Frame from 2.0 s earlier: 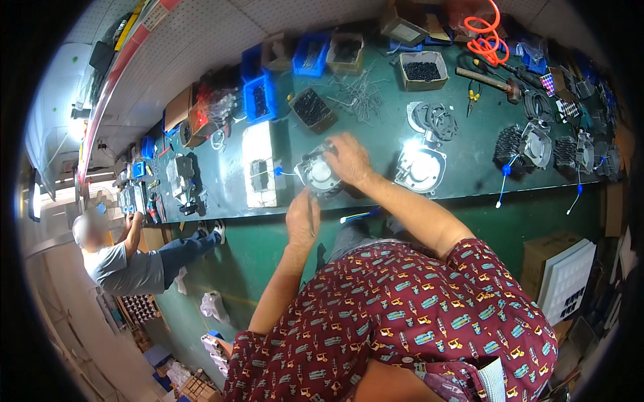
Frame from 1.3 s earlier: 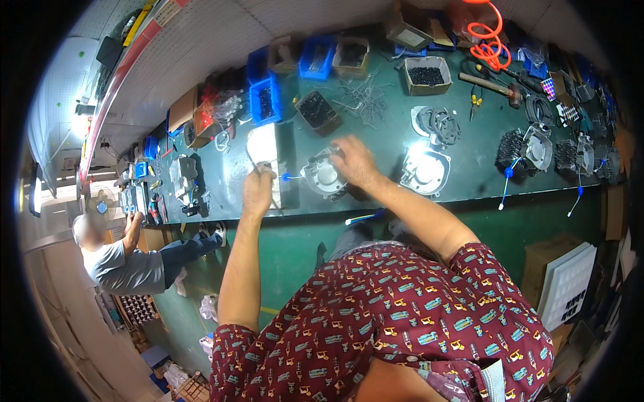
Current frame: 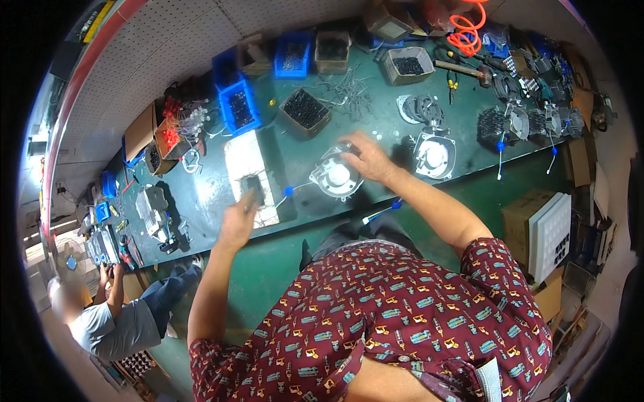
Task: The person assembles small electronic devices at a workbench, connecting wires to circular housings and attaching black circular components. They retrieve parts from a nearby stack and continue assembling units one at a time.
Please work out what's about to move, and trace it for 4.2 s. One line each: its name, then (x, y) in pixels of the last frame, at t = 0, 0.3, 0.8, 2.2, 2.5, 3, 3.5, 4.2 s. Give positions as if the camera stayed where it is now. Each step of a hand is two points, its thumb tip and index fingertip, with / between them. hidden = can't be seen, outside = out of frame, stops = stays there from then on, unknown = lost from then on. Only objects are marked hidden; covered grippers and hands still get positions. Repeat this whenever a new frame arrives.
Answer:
flat metal file: (248, 200) (249, 195) (279, 180) (284, 174) (279, 165) (349, 207) (384, 189) (414, 190)
finned metal housing with wire: (338, 174) (331, 175) (320, 177) (316, 176) (316, 170) (315, 182) stops
left hand: (256, 202)/(256, 197) (261, 177)/(281, 186) (296, 167)/(300, 179) (300, 166)/(305, 172) (293, 159)/(296, 165) (377, 180)/(382, 179) (395, 173)/(393, 179) (417, 173)/(411, 175)
right hand: (345, 158)/(342, 143) (341, 157)/(339, 143) (337, 158)/(335, 143) (334, 157)/(335, 143) (333, 155)/(334, 140) (410, 136)/(400, 110) (406, 145)/(398, 134) (406, 146)/(401, 136)

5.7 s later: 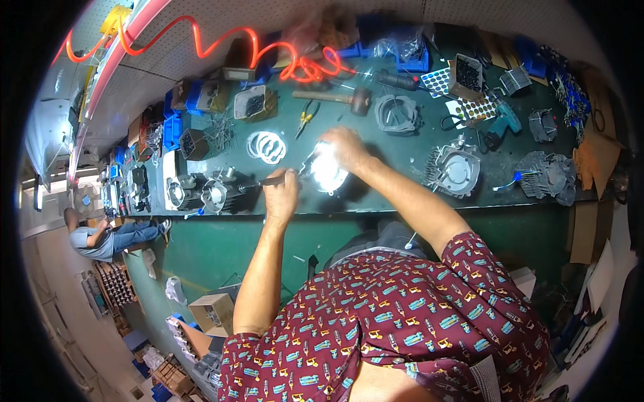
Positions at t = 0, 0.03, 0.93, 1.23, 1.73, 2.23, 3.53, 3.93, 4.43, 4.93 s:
flat metal file: (276, 181) (276, 181) (278, 178) (290, 208) (392, 199) (406, 187) (512, 196) (507, 176) (523, 202) (490, 183)
finned metal housing with wire: (546, 176) (546, 176) (546, 176) (546, 176) (546, 176) (546, 176) (535, 173) (529, 173) (525, 172) (540, 174)
left hand: (290, 174)/(297, 180) (291, 174)/(297, 181) (289, 170)/(294, 176) (309, 191)/(320, 192) (417, 186)/(416, 187) (419, 179)/(417, 186) (537, 184)/(531, 179) (529, 173)/(524, 174) (534, 191)/(534, 186) (490, 211)/(491, 200)
right hand: (317, 153)/(321, 144) (317, 153)/(321, 143) (313, 154)/(317, 139) (388, 134)/(390, 110) (433, 151)/(431, 135) (432, 152)/(432, 137) (539, 156)/(537, 143) (536, 160)/(533, 149) (534, 158)/(532, 149) (552, 162)/(553, 148)

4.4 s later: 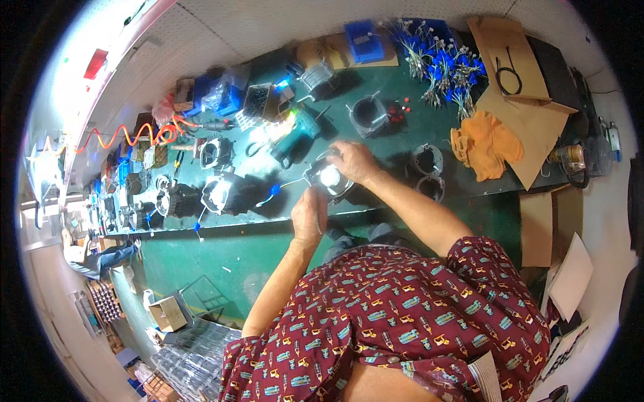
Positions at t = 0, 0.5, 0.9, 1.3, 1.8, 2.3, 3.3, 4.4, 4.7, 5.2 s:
flat metal file: (319, 209) (296, 193) (282, 184) stops
left hand: (320, 195)/(318, 190) (291, 221)/(289, 211) (279, 211)/(281, 207) (289, 190)/(292, 186) (312, 174)/(317, 176) (321, 175)/(323, 176) (305, 191)/(308, 184) (306, 191)/(306, 190) (306, 192)/(307, 193) (301, 192)/(301, 192)
right hand: (329, 159)/(332, 148) (326, 158)/(330, 140) (294, 206)/(292, 203) (285, 202)/(282, 205) (295, 217)/(306, 219) (339, 168)/(351, 154) (330, 160)/(339, 146) stops

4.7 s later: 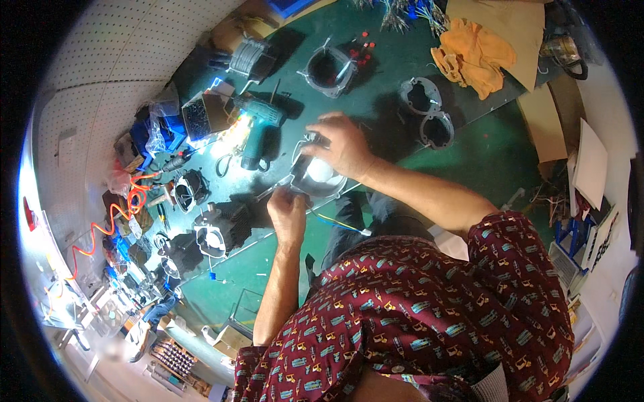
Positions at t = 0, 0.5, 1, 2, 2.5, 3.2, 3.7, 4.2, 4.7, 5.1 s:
left hand: (299, 191)/(301, 192) (295, 191)/(294, 192) (296, 193)/(300, 193) (295, 191)/(298, 200) (267, 219)/(273, 220) (223, 257)/(224, 253) (228, 248)/(231, 244) (224, 227)/(228, 222) (221, 243)/(221, 239) (225, 247)/(217, 239)
right hand: (307, 151)/(311, 128) (305, 150)/(309, 128) (306, 152)/(309, 129) (308, 152)/(311, 129) (311, 144)/(311, 118) (235, 269)/(240, 264) (236, 270)/(242, 266) (236, 277)/(245, 269) (207, 220)/(204, 207) (206, 222)/(203, 210)

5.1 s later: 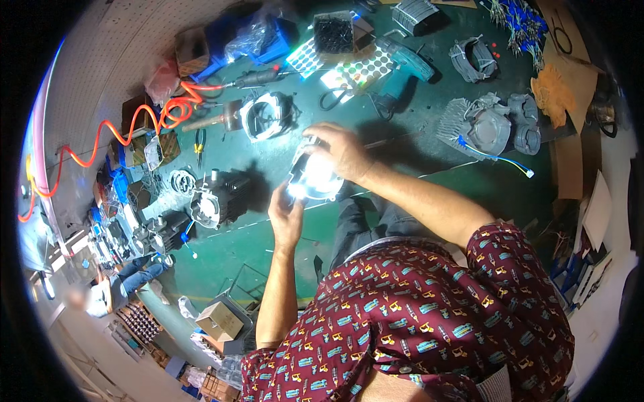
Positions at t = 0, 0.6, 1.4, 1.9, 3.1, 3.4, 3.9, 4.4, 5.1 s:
left hand: (301, 195)/(292, 183) (297, 194)/(293, 192) (293, 200)/(292, 197) (291, 204)/(292, 202) (294, 205)/(299, 210) (306, 206)/(304, 211) (302, 203)/(309, 211) (299, 203)/(308, 209) (296, 193)/(303, 196)
right hand: (308, 150)/(308, 134) (308, 152)/(306, 138) (308, 154)/(308, 140) (304, 159)/(305, 146) (299, 163)/(299, 149) (305, 162)/(304, 147) (309, 160)/(307, 146) (307, 161)/(305, 147) (298, 153)/(296, 138)

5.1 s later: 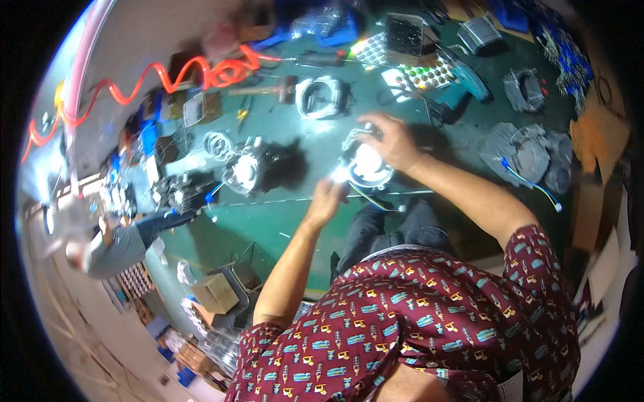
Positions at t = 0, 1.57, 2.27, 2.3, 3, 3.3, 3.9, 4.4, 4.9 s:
finned metal housing with wire: (247, 169) (247, 169) (263, 166) (265, 166) (259, 169) stops
finned metal housing with wire: (367, 163) (388, 150) stops
left hand: (344, 180)/(348, 186) (269, 157)/(274, 154) (252, 179)/(255, 174) (254, 179)/(256, 175) (254, 189)/(252, 178) (253, 187)/(255, 181) (252, 185)/(252, 181) (252, 186)/(252, 184) (252, 185)/(258, 190)
right hand: (361, 138)/(361, 123) (255, 213)/(268, 212) (260, 146)/(267, 131) (260, 147)/(266, 132) (256, 151)/(261, 137) stops

